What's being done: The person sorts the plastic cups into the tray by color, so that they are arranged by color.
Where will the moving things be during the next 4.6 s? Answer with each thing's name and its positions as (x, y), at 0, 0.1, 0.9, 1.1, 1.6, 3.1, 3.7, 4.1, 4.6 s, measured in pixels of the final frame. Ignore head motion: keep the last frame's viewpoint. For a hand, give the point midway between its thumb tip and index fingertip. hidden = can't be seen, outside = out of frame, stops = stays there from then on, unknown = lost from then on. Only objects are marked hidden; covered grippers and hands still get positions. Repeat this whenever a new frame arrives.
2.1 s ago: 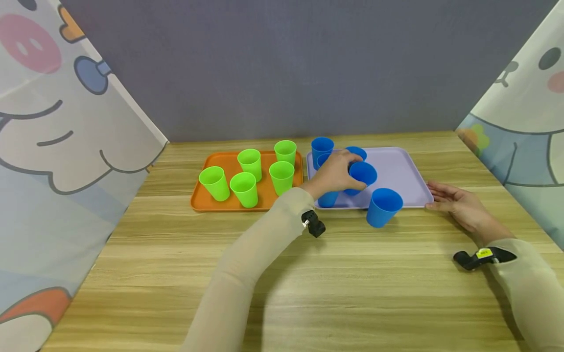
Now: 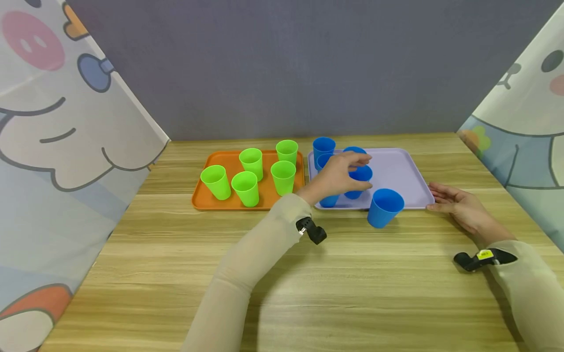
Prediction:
blue plastic cup: (384, 208) (384, 208) (384, 208) (384, 208) (386, 208) (402, 189) (398, 186) stops
left hand: (376, 171) (380, 174) (389, 198) (390, 201) (392, 204) (411, 182) (406, 178) unknown

